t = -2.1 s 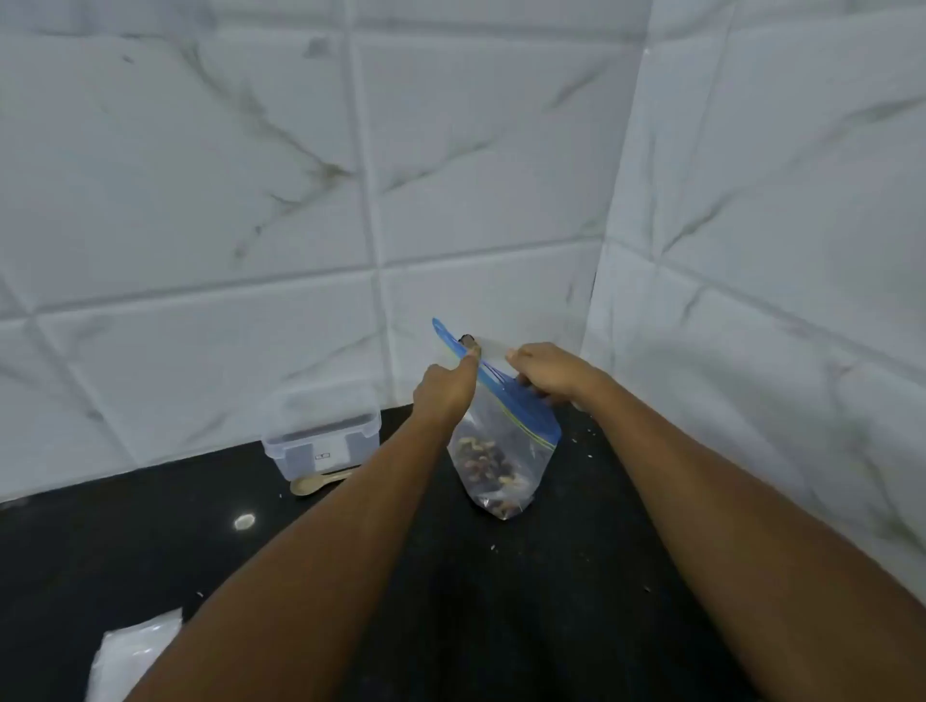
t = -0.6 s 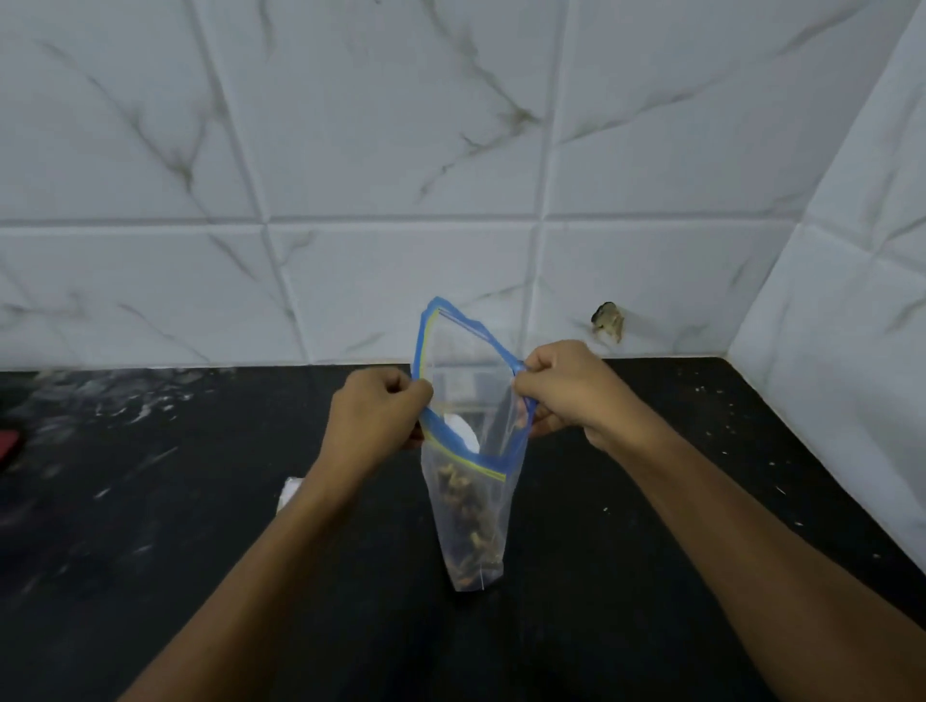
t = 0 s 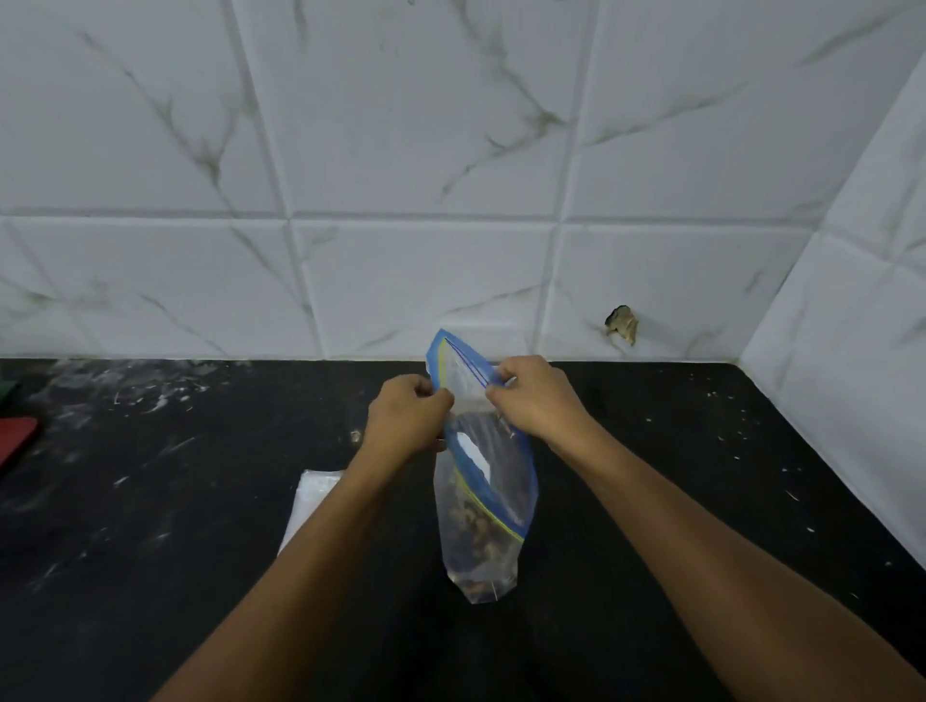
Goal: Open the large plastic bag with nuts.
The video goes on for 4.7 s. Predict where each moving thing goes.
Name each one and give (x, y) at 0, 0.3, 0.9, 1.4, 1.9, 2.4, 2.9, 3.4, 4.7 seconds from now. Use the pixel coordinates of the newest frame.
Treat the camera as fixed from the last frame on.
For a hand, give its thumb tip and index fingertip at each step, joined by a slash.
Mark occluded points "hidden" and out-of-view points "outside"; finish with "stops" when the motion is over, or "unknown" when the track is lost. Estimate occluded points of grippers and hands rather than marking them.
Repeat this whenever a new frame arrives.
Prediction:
large blue-zip plastic bag of nuts: (482, 478) (480, 473) (469, 493) (477, 480) (491, 493) (509, 492) (497, 475) (507, 505) (506, 537)
left hand: (443, 395)/(443, 404) (415, 413)/(433, 404) (446, 414)/(439, 398) (424, 388)/(431, 416) (456, 394)/(451, 417) (496, 449)/(449, 443) (421, 431)/(444, 427) (437, 430)/(424, 430) (469, 462)/(453, 509)
right hand: (489, 389)/(492, 396) (539, 390)/(528, 395) (494, 440)/(495, 417) (533, 403)/(520, 409) (493, 431)/(486, 384) (516, 379)/(518, 398) (543, 413)/(538, 431) (552, 454)/(548, 463) (487, 462)/(493, 459)

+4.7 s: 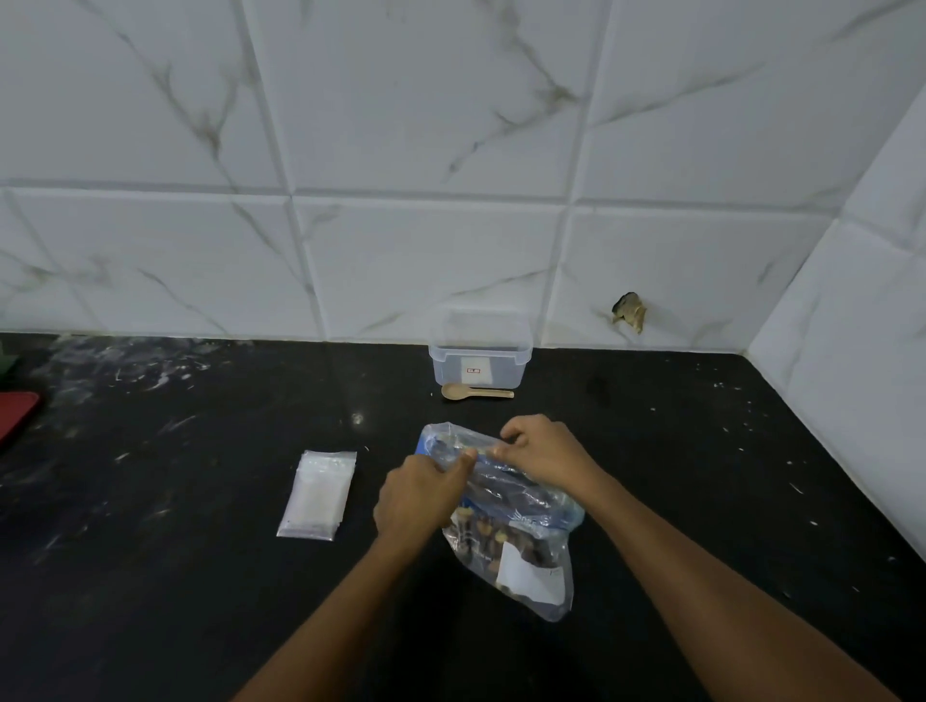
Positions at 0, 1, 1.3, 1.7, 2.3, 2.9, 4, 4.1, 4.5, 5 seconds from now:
large blue-zip plastic bag of nuts: (506, 522) (488, 499) (492, 511) (496, 487) (495, 474) (499, 504) (505, 498) (502, 499) (505, 481) (506, 494)
left hand: (471, 447)/(453, 493) (425, 445)/(435, 454) (467, 467)/(428, 476) (453, 468)/(429, 447) (443, 441)/(460, 443) (460, 482)/(440, 479) (494, 477)/(451, 487) (478, 476)/(455, 481) (439, 457)/(449, 453) (490, 473)/(449, 476)
right hand: (488, 447)/(495, 444) (562, 440)/(550, 425) (487, 441)/(481, 444) (518, 408)/(506, 421) (558, 416)/(546, 432) (502, 462)/(502, 464) (504, 445)/(507, 450) (519, 449)/(511, 456) (553, 459)/(543, 454) (519, 450)/(530, 414)

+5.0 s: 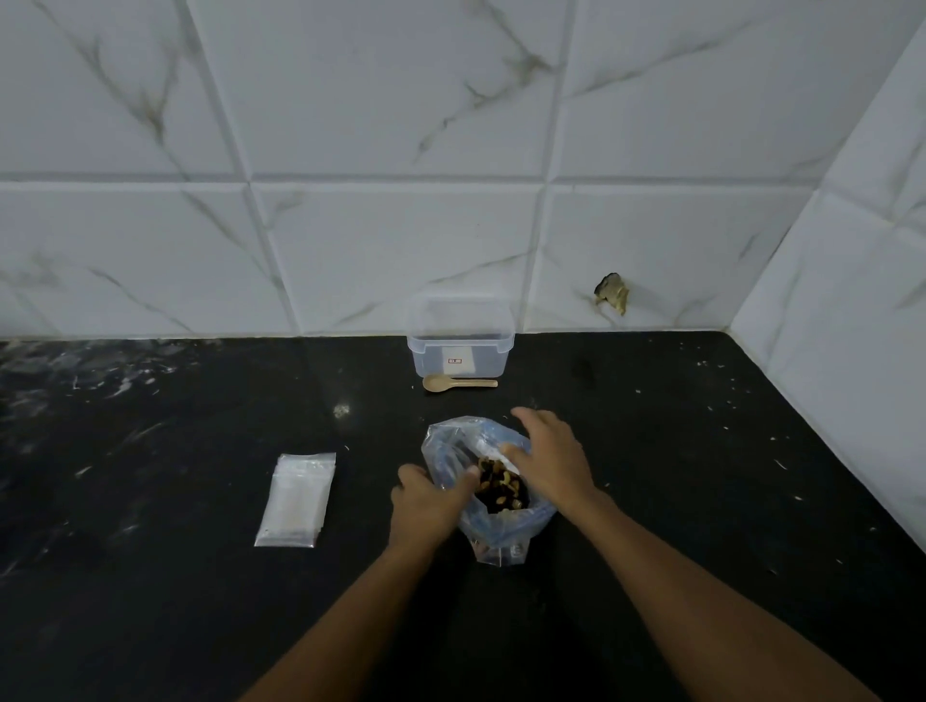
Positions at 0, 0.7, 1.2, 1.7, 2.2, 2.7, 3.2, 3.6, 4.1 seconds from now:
large blue-zip plastic bag of nuts: (492, 489) (487, 465) (483, 479) (491, 480) (488, 496) (487, 498) (493, 514) (493, 506) (490, 503)
left hand: (474, 469)/(433, 474) (412, 467)/(416, 455) (447, 471)/(420, 477) (422, 459)/(433, 463) (435, 463)/(412, 461) (437, 500)/(430, 486) (451, 467)/(414, 447) (518, 540)/(493, 565) (467, 491)/(468, 491)
right hand: (504, 442)/(514, 405) (549, 435)/(535, 445) (513, 450)/(507, 448) (541, 416)/(526, 438) (527, 447)/(531, 469) (507, 441)/(512, 465) (518, 464)/(519, 480) (493, 452)/(484, 425) (506, 450)/(493, 448)

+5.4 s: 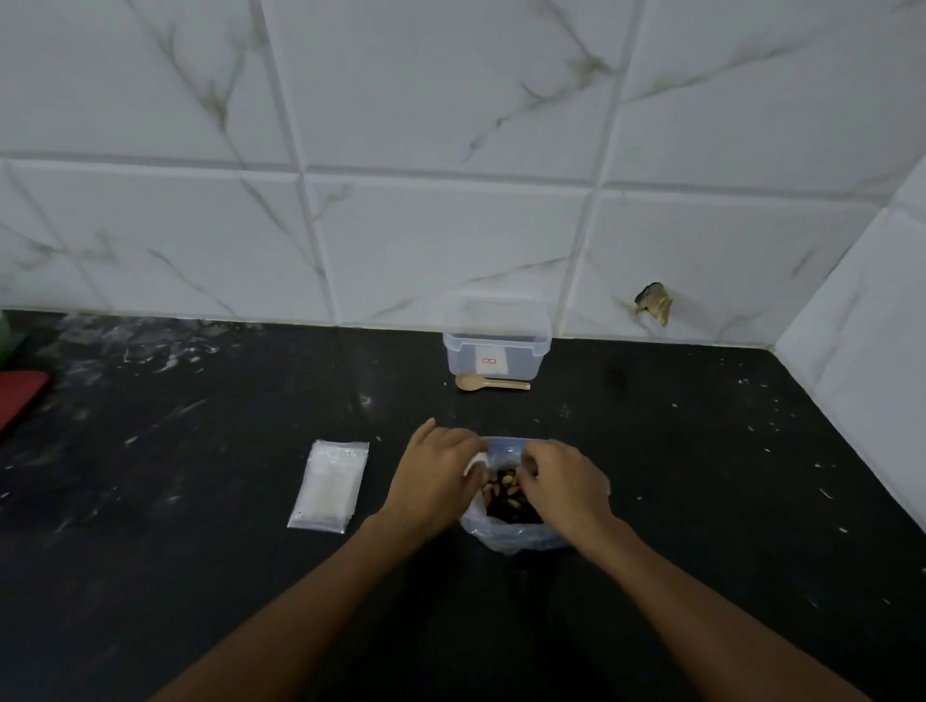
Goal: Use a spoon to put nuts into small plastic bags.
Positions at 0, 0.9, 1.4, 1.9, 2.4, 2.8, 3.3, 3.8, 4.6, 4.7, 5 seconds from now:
large blue-zip plastic bag of nuts: (509, 496) (531, 497) stops
small clear zip bag: hidden (340, 477) (339, 479) (338, 477) (427, 429) (500, 447) (526, 446) (495, 438) (464, 443) stops
left hand: (485, 461)/(492, 450) (305, 499)/(316, 478) (304, 500)/(316, 476) (313, 467)/(317, 469) (425, 402)/(432, 420) (498, 433)/(508, 450) (527, 452)/(507, 402) (522, 458)/(507, 415) (496, 472)/(475, 405) (495, 472)/(474, 403) (489, 469)/(472, 402)
right hand: (518, 460)/(520, 454) (343, 498)/(351, 501) (342, 491)/(350, 494) (351, 476)/(357, 475) (438, 435)/(434, 441) (498, 431)/(497, 439) (543, 435)/(541, 441) (506, 402)/(512, 430) (507, 385)/(506, 387) stops

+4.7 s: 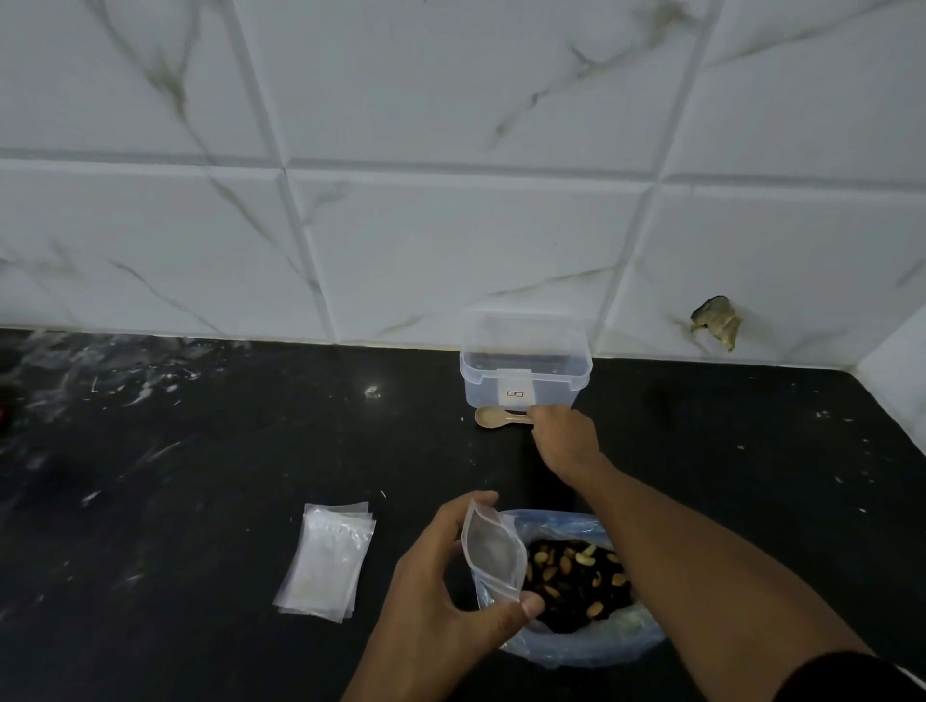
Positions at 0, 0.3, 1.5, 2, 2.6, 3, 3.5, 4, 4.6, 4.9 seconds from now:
small wooden spoon: (511, 417) (514, 423) (590, 576) (576, 573) (645, 527) (587, 543) (633, 566) (580, 581) (566, 585) (596, 577)
small clear zip bag: (493, 557) (491, 548) (532, 601) (526, 590) (545, 567) (564, 543) (522, 560) (524, 568) (526, 568) (513, 561)
left hand: (538, 604)/(507, 503) (529, 597)/(504, 497) (571, 654)/(561, 558) (566, 644)/(552, 552) (589, 608)/(561, 522) (603, 572)/(577, 509) (566, 585)/(534, 513) (567, 606)/(540, 523) (564, 605)/(540, 526) (552, 588)/(528, 521)
right hand: (536, 424)/(535, 424) (540, 421)/(543, 429) (612, 572)/(602, 570) (595, 566)/(585, 570) (700, 524)/(680, 528) (633, 602)/(629, 588) (667, 540)/(655, 548) (599, 567)/(587, 561) (587, 574)/(572, 584) (629, 576)/(612, 576)

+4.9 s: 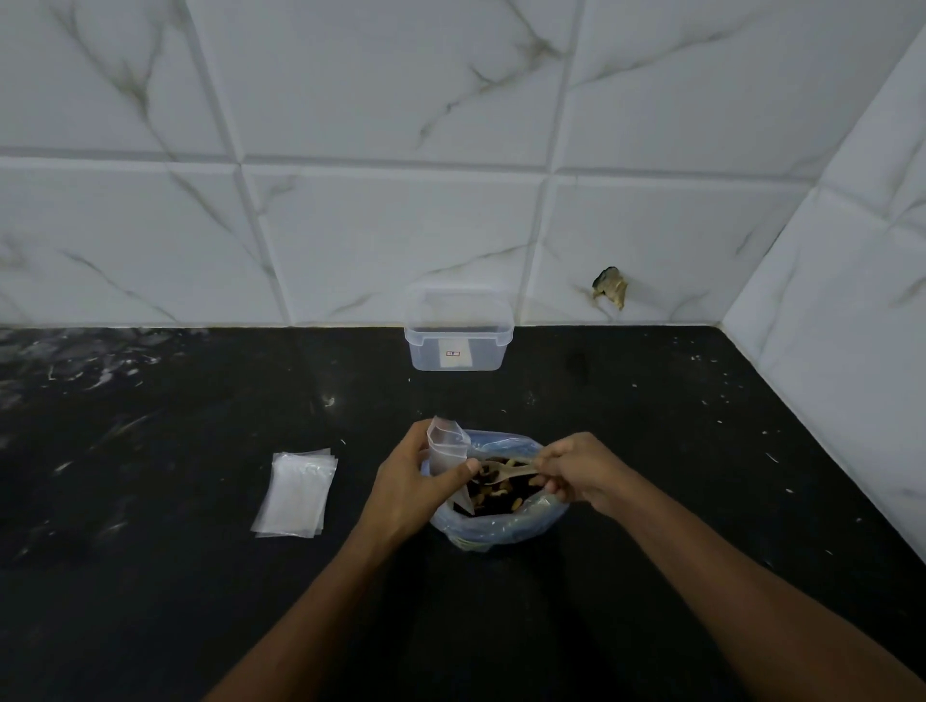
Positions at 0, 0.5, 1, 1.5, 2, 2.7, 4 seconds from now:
small wooden spoon: (515, 470) (525, 405) (495, 417) (525, 466) (503, 486) (529, 439) (538, 464)
small clear zip bag: (447, 452) (482, 442) (480, 437) (447, 453) (452, 456) (454, 445) (443, 441)
left hand: (476, 464)/(458, 424) (508, 460)/(487, 411) (506, 451)/(483, 405) (476, 467)/(457, 425) (482, 469)/(462, 428) (483, 459)/(465, 416) (472, 451)/(455, 418)
right hand: (539, 466)/(528, 470) (563, 388)/(554, 394) (522, 449)/(515, 435) (535, 466)/(531, 459) (522, 475)/(513, 476) (567, 435)/(552, 439) (557, 445)/(551, 454)

